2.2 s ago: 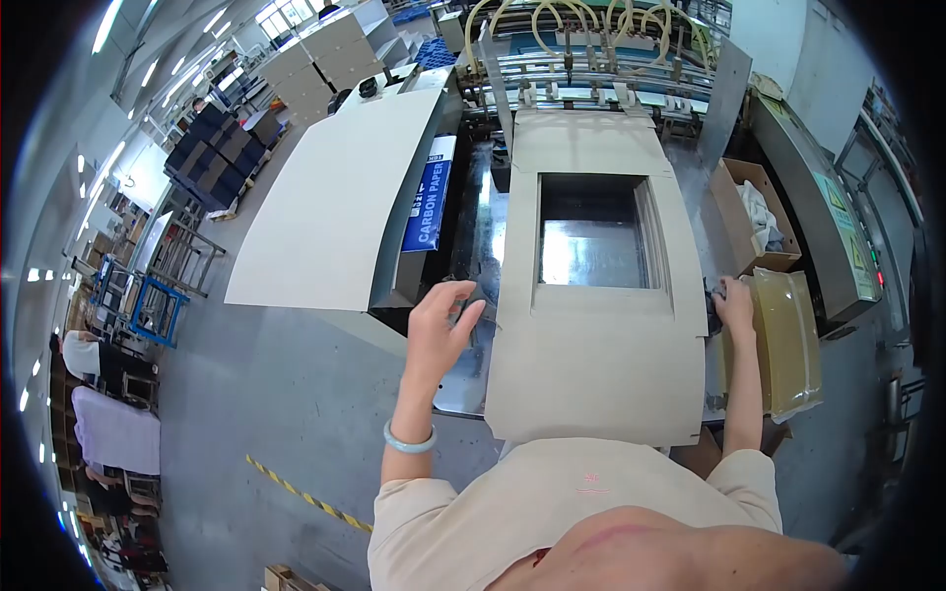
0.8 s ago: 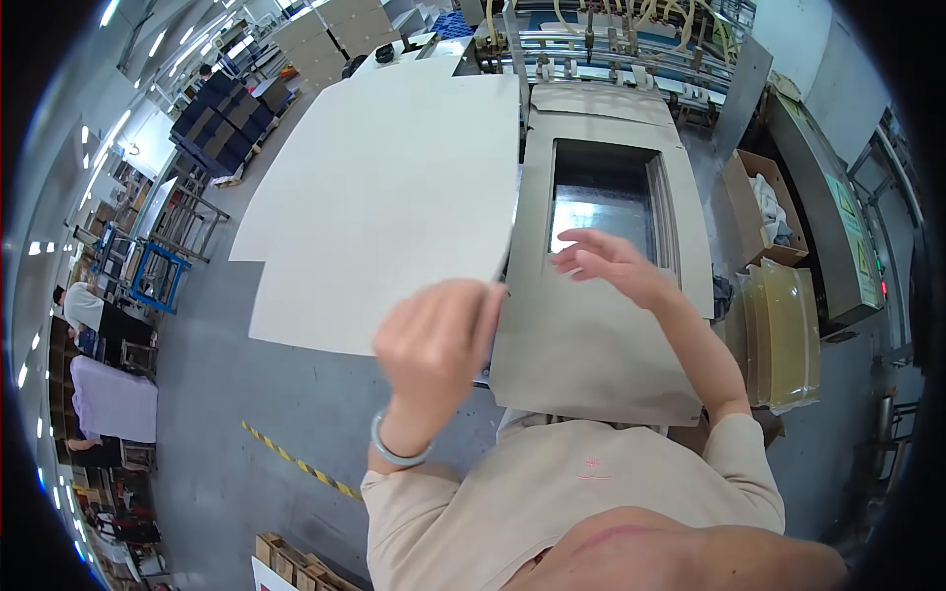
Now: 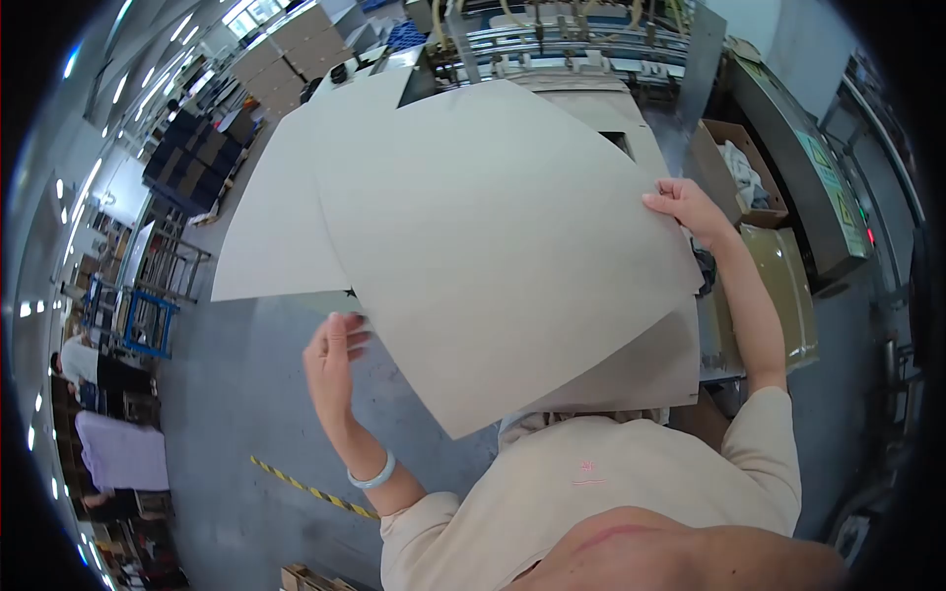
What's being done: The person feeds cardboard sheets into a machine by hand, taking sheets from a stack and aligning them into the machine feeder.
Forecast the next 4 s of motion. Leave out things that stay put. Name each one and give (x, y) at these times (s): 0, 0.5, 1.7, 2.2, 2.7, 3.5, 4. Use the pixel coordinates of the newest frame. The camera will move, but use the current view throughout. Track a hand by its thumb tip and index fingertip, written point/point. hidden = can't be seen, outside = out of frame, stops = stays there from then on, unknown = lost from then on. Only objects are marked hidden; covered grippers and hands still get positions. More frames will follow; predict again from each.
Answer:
plain grey cardboard sheet: (495, 236) (574, 219) (608, 161) (608, 145) (601, 134) (596, 113) (597, 102)
left hand: (337, 316)/(351, 315) (453, 235)/(462, 239) (573, 215)/(583, 214) (572, 203)/(582, 210) (563, 202)/(575, 210) (563, 204)/(577, 208) unknown
right hand: (649, 200)/(646, 203) (697, 170)/(700, 176) (627, 284)/(617, 270) (644, 206)/(636, 209) (640, 182)/(633, 186) (635, 147)/(630, 148) (631, 131)/(626, 130)

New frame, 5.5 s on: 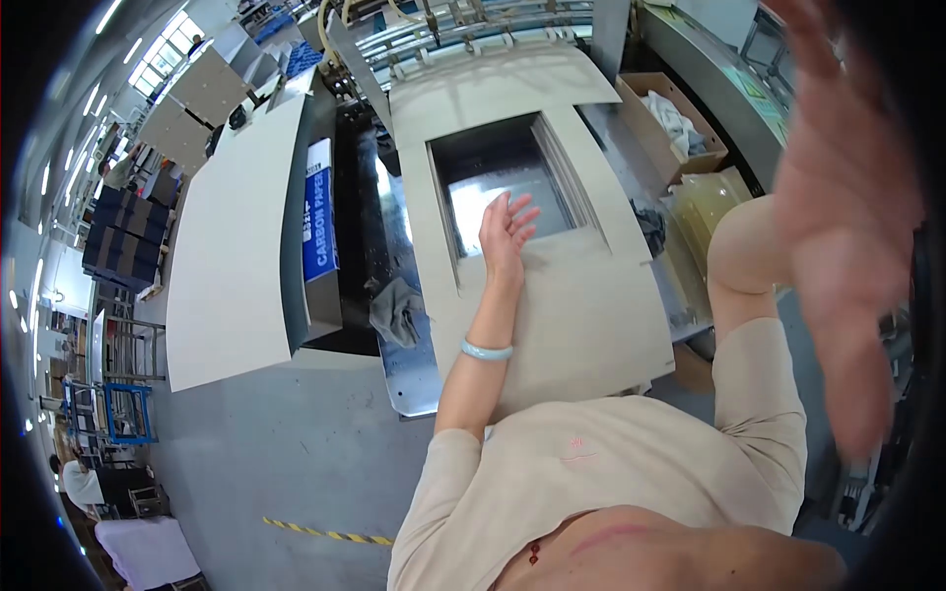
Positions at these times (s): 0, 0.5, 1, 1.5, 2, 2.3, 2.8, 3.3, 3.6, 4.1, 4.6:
left hand: (502, 199)/(511, 192) (665, 424)/(723, 369) (638, 548)/(717, 511) outside outside outside outside (405, 278)/(404, 264) (401, 322)/(393, 315) (408, 294)/(393, 282) (463, 289)/(414, 279)

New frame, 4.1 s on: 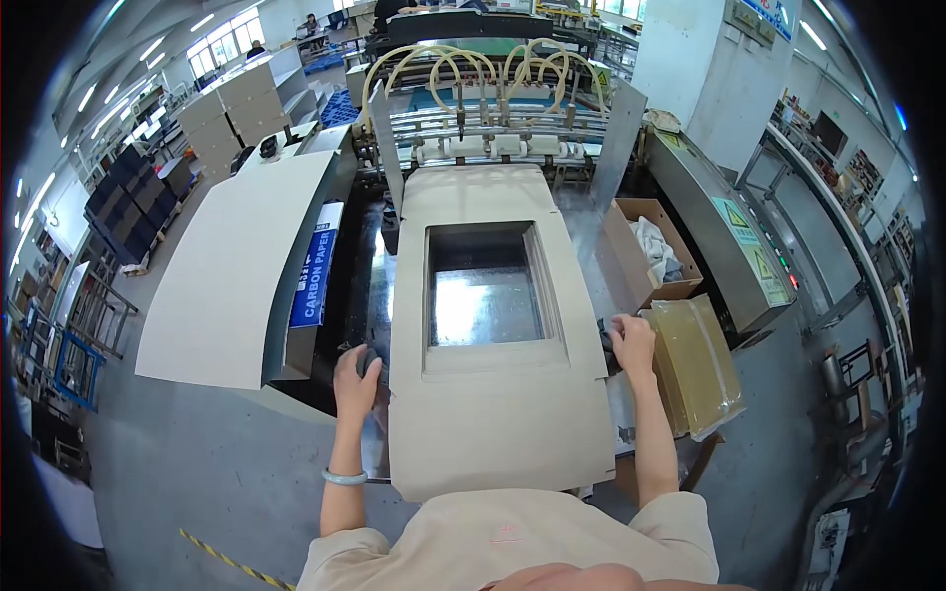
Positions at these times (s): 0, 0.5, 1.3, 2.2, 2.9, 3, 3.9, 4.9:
cardboard sheet with window cutout: (494, 349) (493, 350) (491, 353) (483, 306) (481, 286) (481, 286) (484, 298) (482, 247)
left hand: (377, 365)/(365, 351) (428, 373)/(385, 353) (391, 348)/(384, 337) (378, 276)/(379, 270) (378, 253)/(379, 246) (380, 257)/(382, 248) (391, 281)/(394, 281) (384, 275)/(402, 264)
right hand: (609, 335)/(615, 324) (580, 331)/(593, 322) (592, 318)/(590, 305) (583, 243)/(589, 227) (580, 230)/(586, 216) (579, 232)/(584, 218) (569, 254)/(566, 247) (593, 246)/(574, 240)

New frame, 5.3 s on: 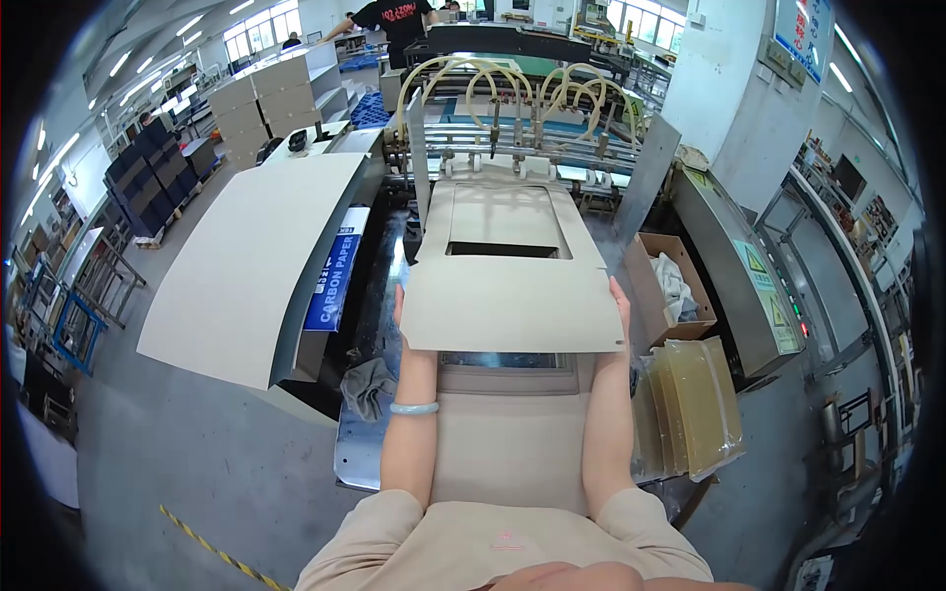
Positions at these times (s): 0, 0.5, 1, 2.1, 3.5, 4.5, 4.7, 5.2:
cardboard sheet with window cutout: (508, 263) (502, 256) (504, 247) (461, 232) stops
plain grey cardboard sheet: (245, 259) (245, 259) (245, 259) (245, 259) (245, 259) (230, 257) (248, 293) (247, 273)
left hand: (397, 287)/(424, 270) (398, 285)/(427, 269) (400, 285)/(428, 273) (421, 280)/(413, 271) (278, 313)/(249, 301) (243, 339)/(235, 350) (303, 391)/(297, 411) (296, 363)/(296, 380)
right hand: (606, 283)/(592, 274) (605, 290)/(594, 290) (597, 294)/(591, 297) (586, 291)/(590, 290) (633, 300)/(636, 291) (596, 335)/(600, 328) (501, 367)/(505, 368) (331, 282)/(341, 302)

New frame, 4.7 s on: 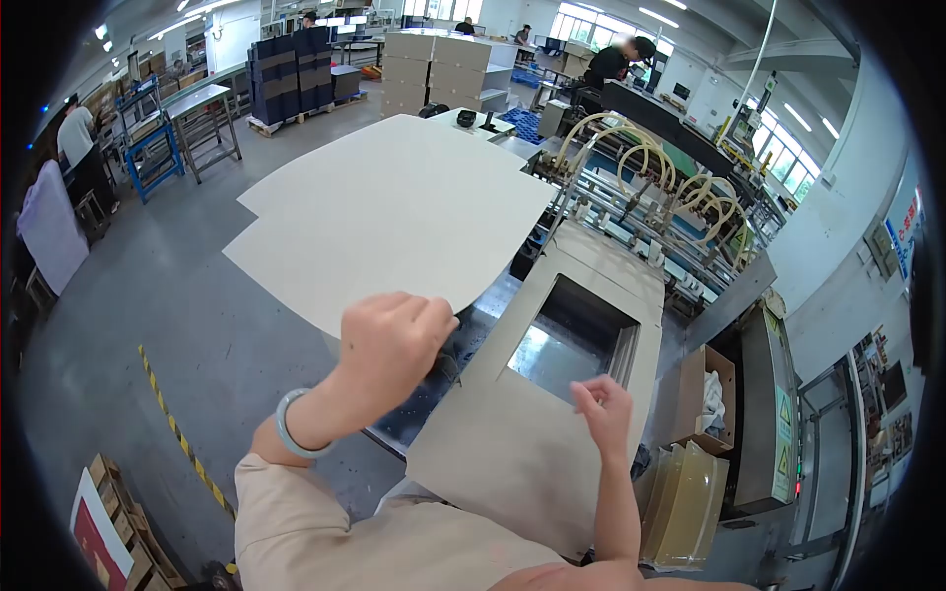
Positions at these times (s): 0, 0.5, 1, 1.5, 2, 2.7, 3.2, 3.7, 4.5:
plain grey cardboard sheet: (396, 214) (390, 199) (392, 191) (386, 191) (531, 154) (643, 236) (639, 249) (637, 310) (614, 323)
plain grey cardboard sheet: hidden hidden hidden (324, 214) (343, 206) (437, 205) stops
left hand: (440, 317)/(428, 331) (434, 293)/(429, 307) (397, 287)/(401, 258) (409, 293)/(389, 229) (409, 295)/(372, 232) (525, 343)/(514, 324) (563, 309)/(568, 312) (576, 345)/(575, 351) (593, 357)/(600, 361)
right hand: (577, 390)/(577, 393) (482, 248)/(478, 269) (472, 234)/(478, 250) (462, 200)/(466, 210) (664, 153)/(668, 160) (784, 295)/(787, 300) (767, 275)/(768, 277) (742, 285)/(743, 280) (622, 391)/(607, 391)

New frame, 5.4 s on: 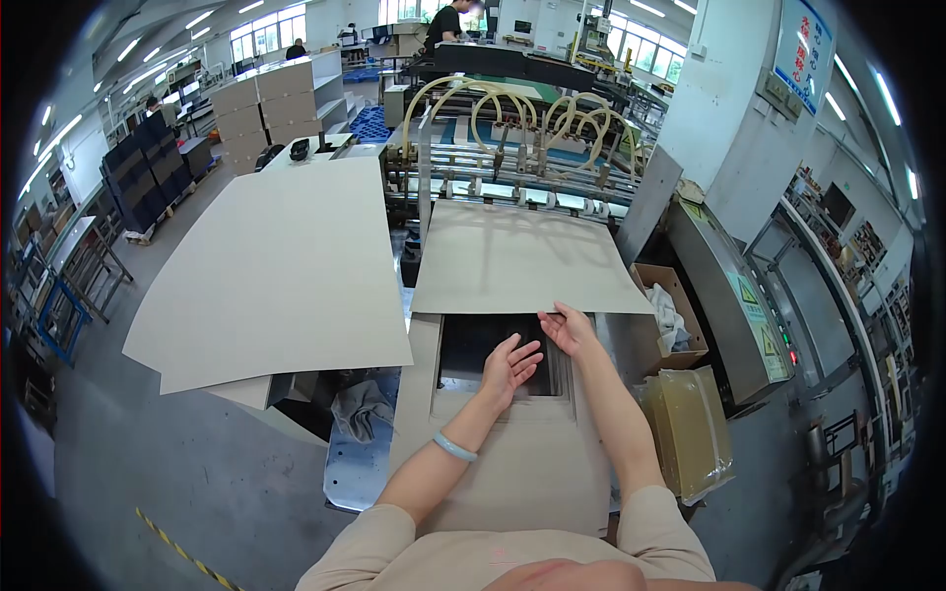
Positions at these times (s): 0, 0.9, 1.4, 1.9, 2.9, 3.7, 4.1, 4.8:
plain grey cardboard sheet: (525, 259) (526, 246) (524, 246) (532, 231) (532, 231) (532, 231) (532, 231) hidden
left hand: (514, 337)/(521, 337) (516, 339)/(524, 338) (516, 339)/(523, 337) (501, 318)/(490, 311) (405, 341)/(406, 328) (357, 413)/(353, 398) (418, 395)/(397, 374) (429, 398)/(404, 367)
right hand: (556, 303)/(551, 305) (554, 279)/(550, 279) (547, 282)/(540, 282) (565, 356)/(577, 331) (562, 357)/(577, 331) (611, 405)/(616, 400) (600, 385)/(604, 378) (605, 371)/(605, 364)

